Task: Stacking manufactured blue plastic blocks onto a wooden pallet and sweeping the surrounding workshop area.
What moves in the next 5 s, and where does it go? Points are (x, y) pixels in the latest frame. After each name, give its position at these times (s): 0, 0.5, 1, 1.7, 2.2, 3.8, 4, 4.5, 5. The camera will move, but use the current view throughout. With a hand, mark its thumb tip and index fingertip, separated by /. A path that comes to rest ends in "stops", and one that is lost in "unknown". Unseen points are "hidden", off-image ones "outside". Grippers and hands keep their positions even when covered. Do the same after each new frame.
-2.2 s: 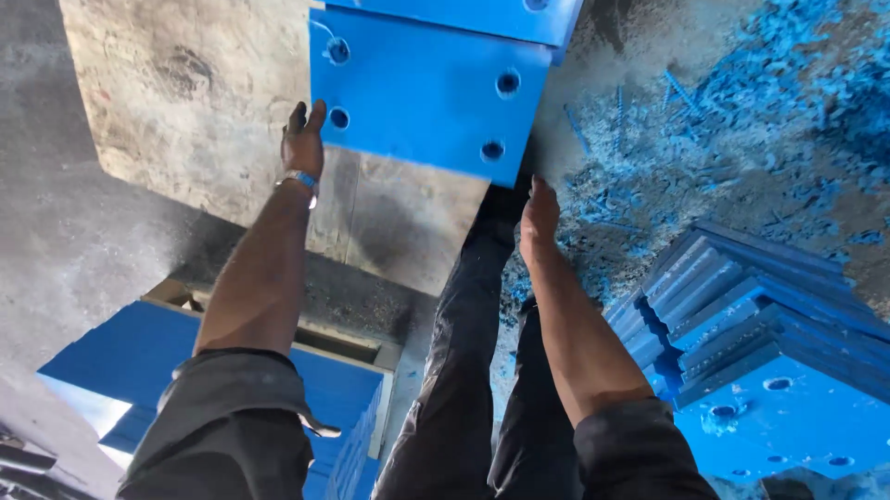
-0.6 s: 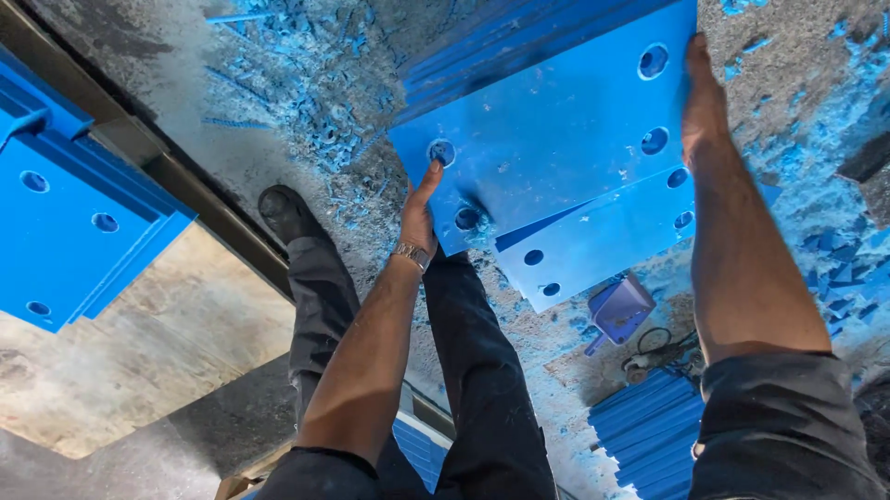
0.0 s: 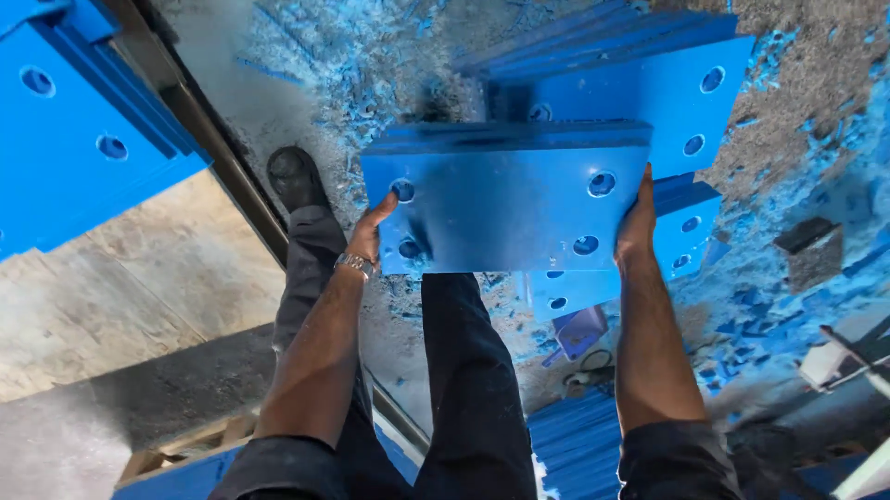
stack of blue plastic blocks: (503, 201) (339, 246) (182, 266) (162, 267) stops
stack of blue plastic blocks: (640, 97) (640, 97) (640, 97) (640, 97) (615, 144) (198, 88) (79, 61) (34, 35) (34, 35)
left hand: (391, 203)/(403, 196) (201, 281)/(222, 263) (103, 322)/(88, 323) (432, 224)/(422, 212) (546, 168)/(493, 141) outside outside outside (355, 110)/(351, 118)
right hand: (650, 174)/(621, 158) (429, 186)/(416, 183) (305, 242)/(303, 237) (558, 240)/(562, 245) (756, 80)/(724, 94) outside outside (182, 75)/(199, 71) unknown

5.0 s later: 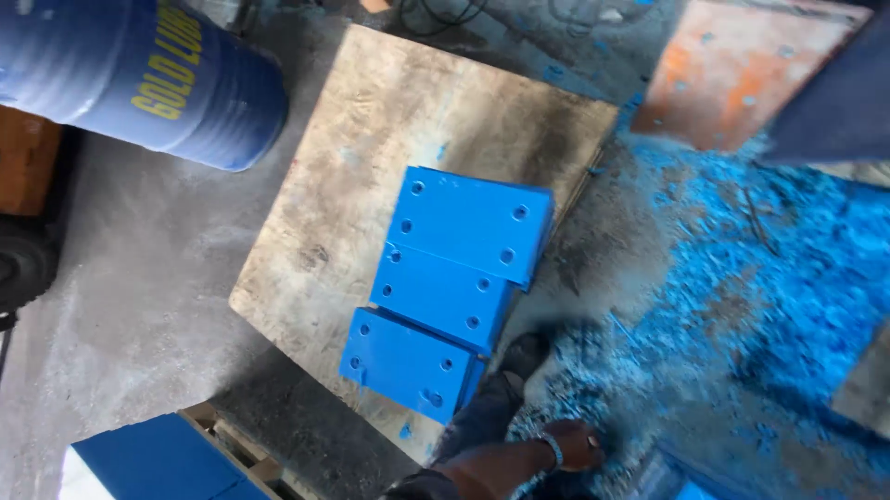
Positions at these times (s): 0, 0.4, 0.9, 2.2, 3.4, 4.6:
stack of blue plastic blocks: outside outside outside outside (417, 315) (417, 315)
left hand: (595, 452)/(585, 448) outside outside outside (418, 352)/(411, 336) outside

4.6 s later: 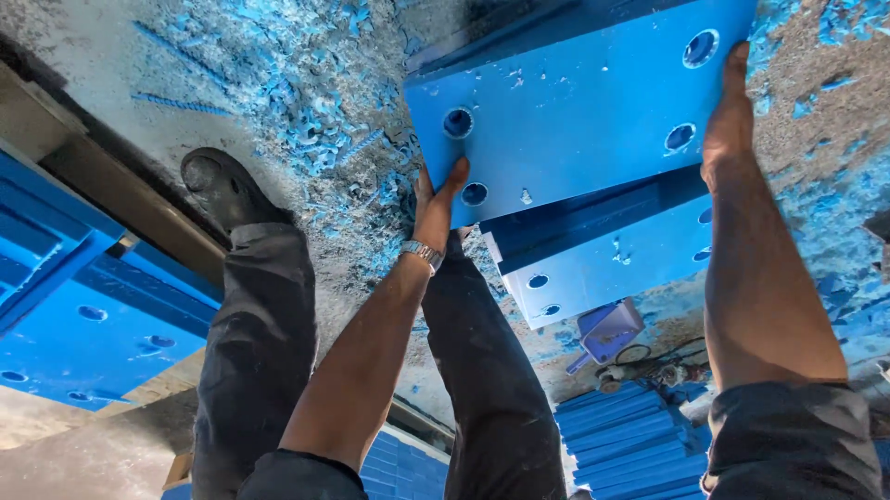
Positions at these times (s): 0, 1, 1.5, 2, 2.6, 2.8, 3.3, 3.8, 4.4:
stack of blue plastic blocks: (577, 122) (408, 213) (165, 373) (9, 396) stops
stack of blue plastic blocks: (612, 271) (612, 271) (612, 271) (612, 271) (612, 271) (612, 271) (621, 255) (527, 305) (253, 357)
left hand: (463, 171)/(432, 155) (271, 215)/(302, 198) (65, 418)/(106, 383) (4, 417)/outside (454, 309)/(434, 283) (512, 296)/(477, 263) (534, 280)/(510, 255) (481, 288)/(437, 261) (97, 361)/(93, 318)
right hand: (747, 55)/(721, 48) (564, 148)/(534, 137) (278, 257)/(279, 240) (293, 301)/(286, 285) (589, 293)/(594, 299) (699, 240)/(722, 244) (740, 214)/(700, 211) (601, 306)/(573, 293) (473, 271)/(449, 239)

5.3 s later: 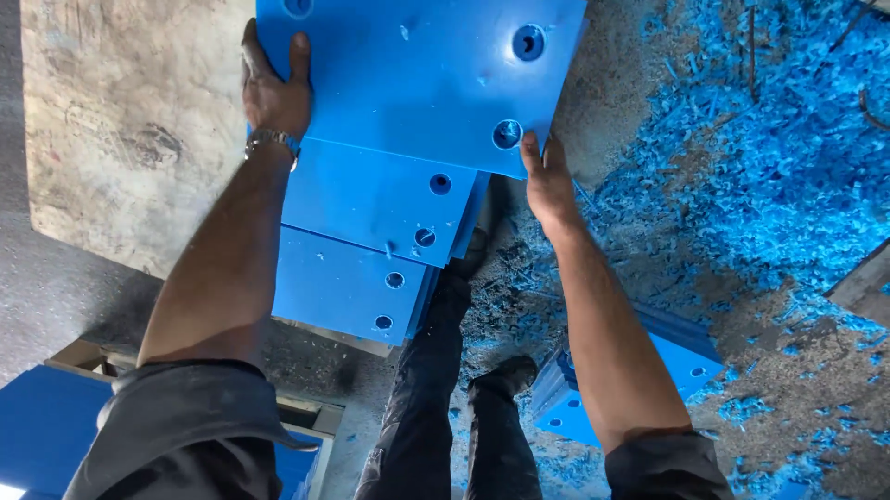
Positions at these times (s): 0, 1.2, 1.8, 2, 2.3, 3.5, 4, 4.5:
stack of blue plastic blocks: (410, 69) hidden hidden hidden (359, 81) (359, 81) hidden hidden
stack of blue plastic blocks: (567, 417) (566, 397) (508, 387) (485, 384) (493, 392) (252, 259) stops
stack of blue plastic blocks: (674, 364) (674, 364) (674, 364) (674, 364) (674, 364) (674, 364) (674, 364) (626, 360)
left hand: (302, 43)/(248, 20) (542, 392)/(528, 367) (533, 370)/(517, 352) (528, 368)/(512, 356) (525, 386)/(487, 359) (411, 262)/(384, 230) (548, 343)/(531, 324) (571, 316)/(551, 303)
right hand: (532, 138)/(535, 129) (646, 421)/(630, 408) (581, 428)/(569, 414) (561, 425)/(549, 417) (585, 437)/(571, 424) (527, 346)/(519, 348) (591, 384)/(595, 391) (671, 370)/(662, 367)

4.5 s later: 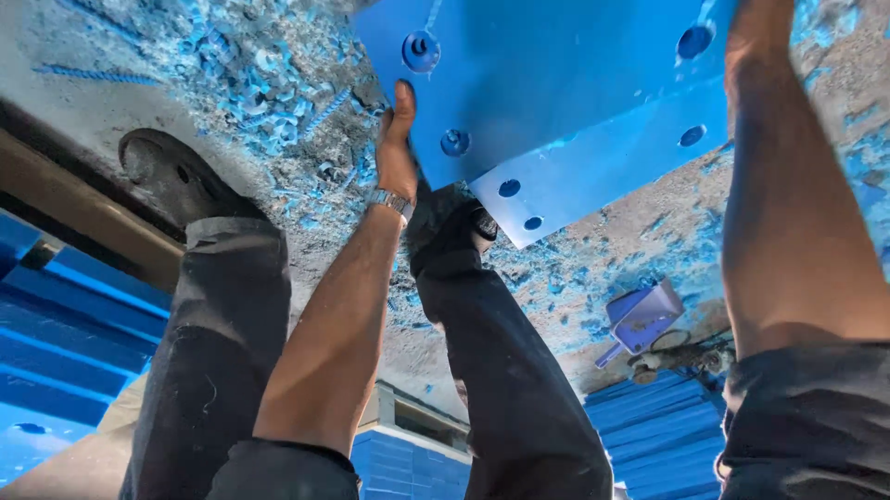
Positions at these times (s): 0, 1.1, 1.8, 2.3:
stack of blue plastic blocks: (556, 69) outside outside hidden
left hand: (402, 99)/(409, 100) outside outside (433, 281)/(413, 260)
right hand: outside (285, 377)/(320, 322) (331, 338)/(344, 336) (529, 288)/(520, 287)

